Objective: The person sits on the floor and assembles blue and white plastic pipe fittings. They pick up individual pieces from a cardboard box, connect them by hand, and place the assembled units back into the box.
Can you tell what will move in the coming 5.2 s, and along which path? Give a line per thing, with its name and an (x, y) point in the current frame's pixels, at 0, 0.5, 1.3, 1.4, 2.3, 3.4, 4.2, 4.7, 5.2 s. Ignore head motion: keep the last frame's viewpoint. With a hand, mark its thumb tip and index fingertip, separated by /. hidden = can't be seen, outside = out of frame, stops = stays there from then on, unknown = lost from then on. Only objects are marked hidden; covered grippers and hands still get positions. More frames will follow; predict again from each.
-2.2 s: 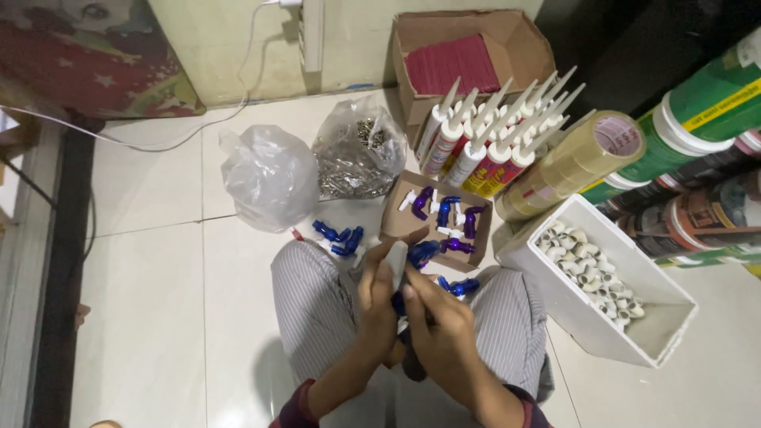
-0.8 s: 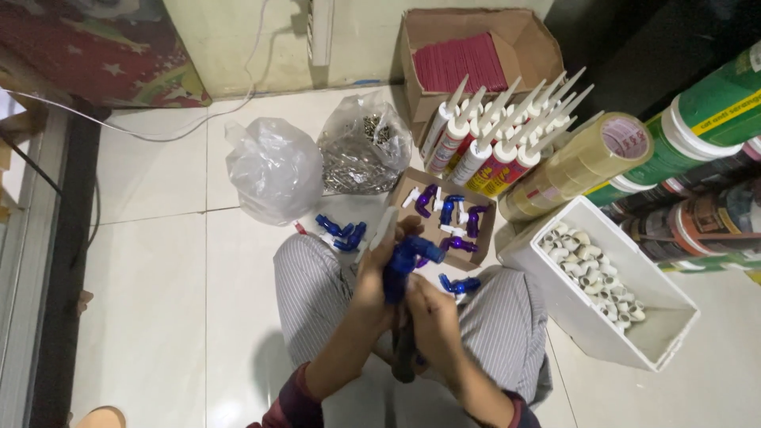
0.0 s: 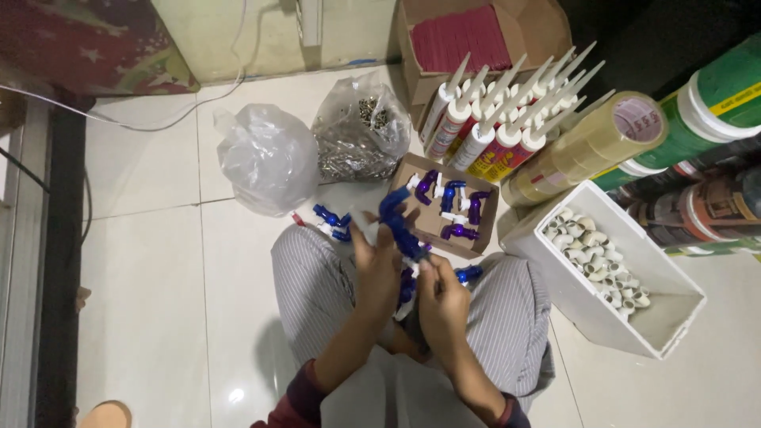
blue plastic tap with white handle: (400, 229) (400, 233) (434, 225) (439, 211) (434, 207) stops
blue plastic tap with white handle: (466, 273) (466, 273) (466, 273) (466, 273) (466, 273) (459, 267) (463, 236) (450, 233) (445, 238)
dark gray cloth: (421, 297) (420, 293) (419, 289) (419, 289) (419, 289) (423, 293) (479, 267) (458, 266) (458, 265)
left hand: (390, 218)/(368, 209) (401, 218)/(379, 221) (428, 221)/(415, 217) (432, 208)/(417, 203) (433, 228)/(431, 222) (442, 268)/(439, 264) (444, 235)/(456, 227) (439, 237)/(443, 216) (430, 243)/(436, 221)
right hand: (424, 266)/(420, 259) (406, 268)/(395, 263) (440, 242)/(439, 232) (436, 230)/(440, 222) (461, 247)/(464, 227) (433, 291)/(438, 286) (471, 258)/(478, 250) (470, 253)/(470, 245) (466, 248)/(465, 242)

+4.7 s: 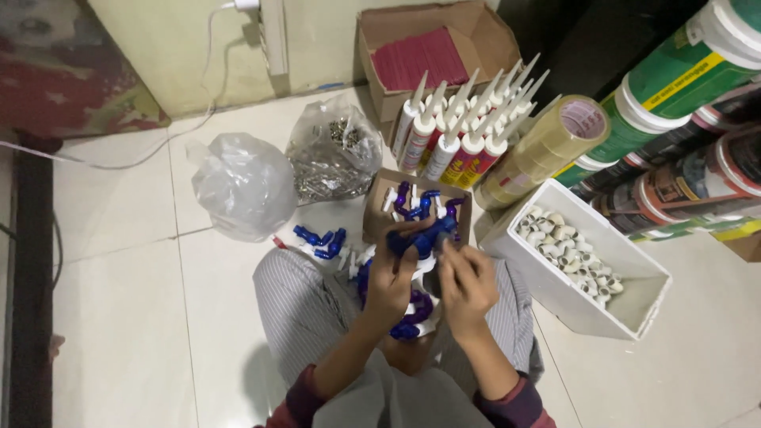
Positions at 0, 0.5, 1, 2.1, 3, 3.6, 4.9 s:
blue plastic tap with white handle: (422, 239) (419, 243) (418, 250) (402, 244) (405, 259) (406, 263) (417, 257)
dark gray cloth: (435, 271) (435, 269) (431, 272) (414, 289) (425, 241) (440, 259) (443, 269)
left hand: (414, 245)/(416, 224) (407, 251)/(410, 229) (390, 257)/(401, 233) (367, 245)/(380, 229) (411, 275)/(396, 250) (400, 272)/(393, 249) (420, 258)/(435, 264)
right hand: (447, 258)/(445, 250) (442, 253)/(441, 248) (437, 256)/(436, 254) (430, 271)/(419, 270) (445, 255)/(437, 253) (434, 270)/(430, 247) (456, 258)/(447, 239)

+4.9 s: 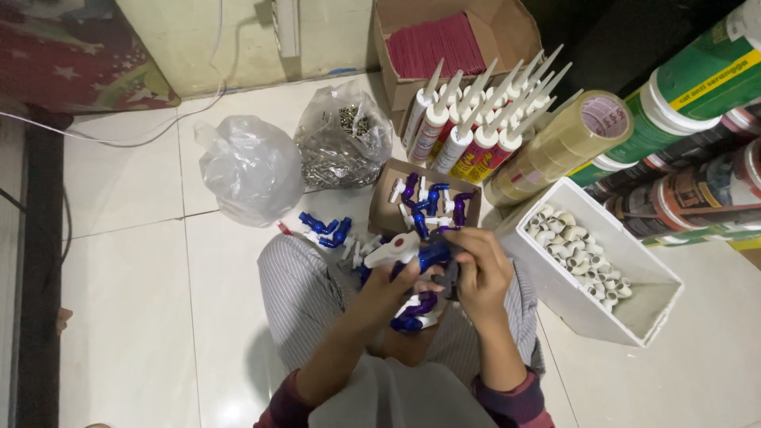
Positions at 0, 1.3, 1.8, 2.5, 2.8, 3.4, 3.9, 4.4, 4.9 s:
blue plastic tap with white handle: (419, 257) (406, 251) (399, 259) (415, 248) (419, 257) stops
dark gray cloth: (446, 267) (402, 284) (406, 292) (416, 285) (441, 275) (458, 282) (439, 286) (436, 292) (439, 296)
left hand: (422, 255)/(437, 261) (379, 227)/(413, 226) (370, 228)/(417, 245) (395, 254)/(420, 248) (399, 255)/(422, 265) (437, 301)/(446, 266) (439, 275)/(449, 249) (423, 270)/(442, 250) (420, 276)/(438, 253)
right hand: (459, 256)/(451, 236) (413, 263)/(413, 271) (409, 293)/(395, 291) (433, 286)/(419, 296) (465, 268)/(461, 261) (450, 265)/(445, 260) (441, 282)/(439, 278) (443, 271)/(442, 267) (458, 270)/(449, 262)

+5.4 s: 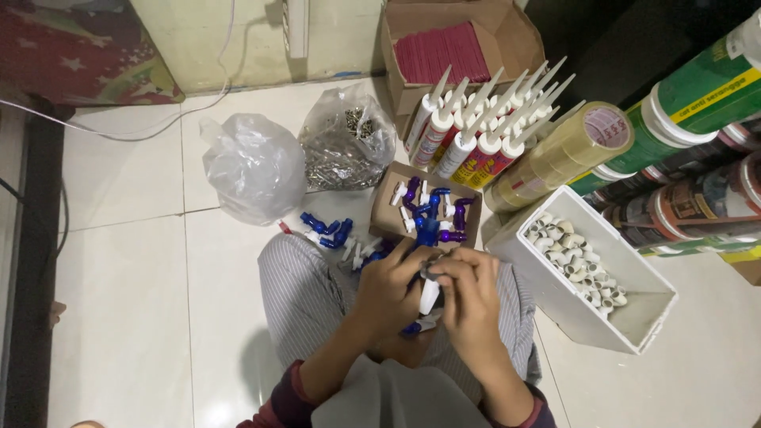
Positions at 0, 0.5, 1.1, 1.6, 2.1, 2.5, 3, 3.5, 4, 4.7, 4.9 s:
blue plastic tap with white handle: (427, 260) (421, 250) (419, 252) (410, 244) (404, 247) (413, 256) (422, 267) (412, 259) (418, 258) (425, 275) (430, 268)
dark gray cloth: (436, 281) (426, 306) (452, 260) (432, 278) (431, 302) (445, 258) (445, 288) (417, 308) (431, 302) (441, 302) (444, 303)
left hand: (416, 273)/(438, 254) (429, 269)/(441, 254) (427, 268)/(438, 255) (418, 259)/(370, 196) (429, 261)/(382, 217) (425, 267)/(405, 241) (420, 258)/(419, 240) (390, 234)/(386, 231) (405, 232)/(391, 206) (436, 277)/(452, 246) (428, 253)/(451, 245)
right hand: (440, 274)/(438, 266) (444, 283)/(436, 280) (455, 284)/(448, 281) (455, 252)/(454, 247) (464, 269)/(459, 271) (447, 254)/(445, 255) (450, 276)/(446, 275) (435, 286)/(432, 284) (437, 275)/(438, 277) (438, 291)/(435, 293) (454, 291)/(451, 291)

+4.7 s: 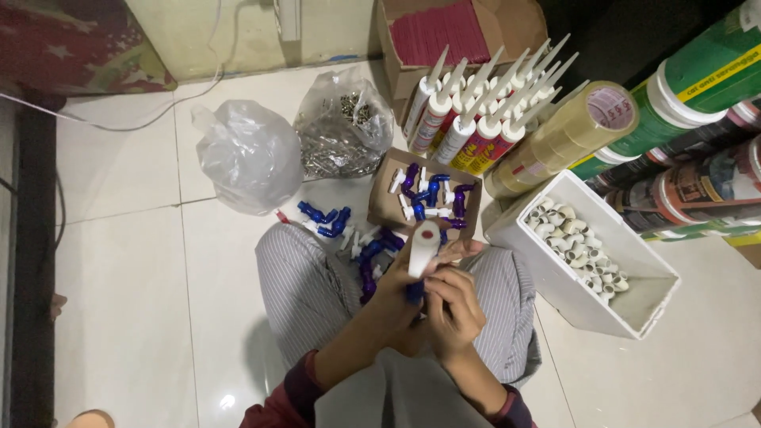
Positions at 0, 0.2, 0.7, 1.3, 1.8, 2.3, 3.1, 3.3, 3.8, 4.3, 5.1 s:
blue plastic tap with white handle: (420, 262) (423, 255) (419, 253) (409, 248) (395, 252) (410, 207) (398, 219) (394, 210) (383, 211) stops
blue plastic tap with white handle: (370, 252) (370, 252) (370, 252) (370, 252) (370, 252) (370, 252) (370, 252) (370, 252) (370, 252) (378, 242) (402, 236)
dark gray cloth: (434, 289) (437, 290) (434, 264) (416, 283) (408, 281) (406, 234) (406, 234) (406, 234) (393, 265) (442, 237) (477, 255)
left hand: (431, 264)/(447, 232) (421, 239)/(445, 231) (408, 224)/(444, 223) (395, 220)/(432, 205) (403, 236)/(401, 237) (406, 191)/(391, 194) (386, 210)/(387, 199) (383, 200)/(381, 197) (369, 244)/(361, 230) (383, 240)/(381, 226) (425, 241)/(427, 233)
right hand: (432, 278)/(429, 280) (448, 278)/(445, 278) (445, 250)/(443, 257) (433, 250)/(430, 251) (407, 291)/(411, 277) (424, 217)/(422, 209) (404, 222)/(401, 218) (405, 219)/(398, 210) (398, 253)/(403, 237) (443, 249)/(449, 246) (486, 241)/(475, 251)

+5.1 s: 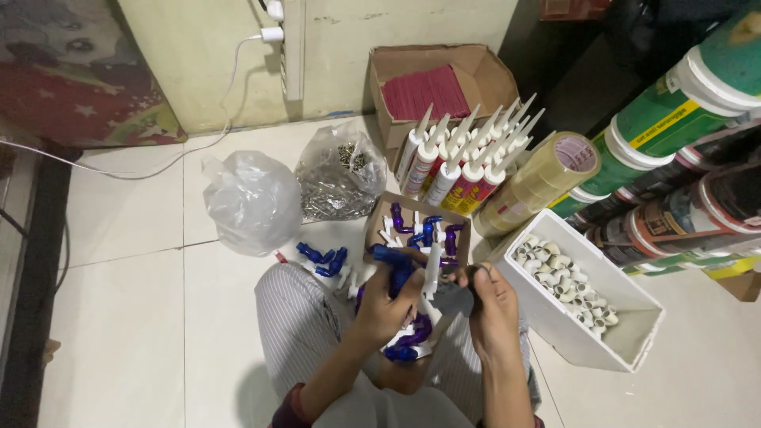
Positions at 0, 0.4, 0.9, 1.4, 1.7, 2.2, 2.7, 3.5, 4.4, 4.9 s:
blue plastic tap with white handle: (401, 269) (395, 274) (385, 278) (387, 280) (381, 279) (387, 278) (384, 278) (377, 277) (389, 297) (388, 292)
dark gray cloth: (468, 283) (432, 270) (419, 287) (415, 279) (412, 287) (427, 264) (411, 272) (397, 295) (409, 271) (416, 266)
left hand: (422, 271)/(423, 264) (403, 259)/(412, 257) (387, 265)/(393, 248) (390, 270)/(401, 261) (387, 267)/(385, 261) (378, 267)/(387, 263) (372, 257)/(379, 255) (371, 262)/(376, 263) (374, 272)/(393, 248) (383, 269)/(401, 257)
right hand: (476, 270)/(467, 280) (436, 278)/(434, 269) (428, 289)/(419, 279) (430, 298)/(412, 282) (430, 303)/(411, 297) (433, 295)/(416, 290) (415, 308)/(403, 309) (410, 299)/(405, 294) (409, 284)/(402, 285) (407, 294)/(396, 286)

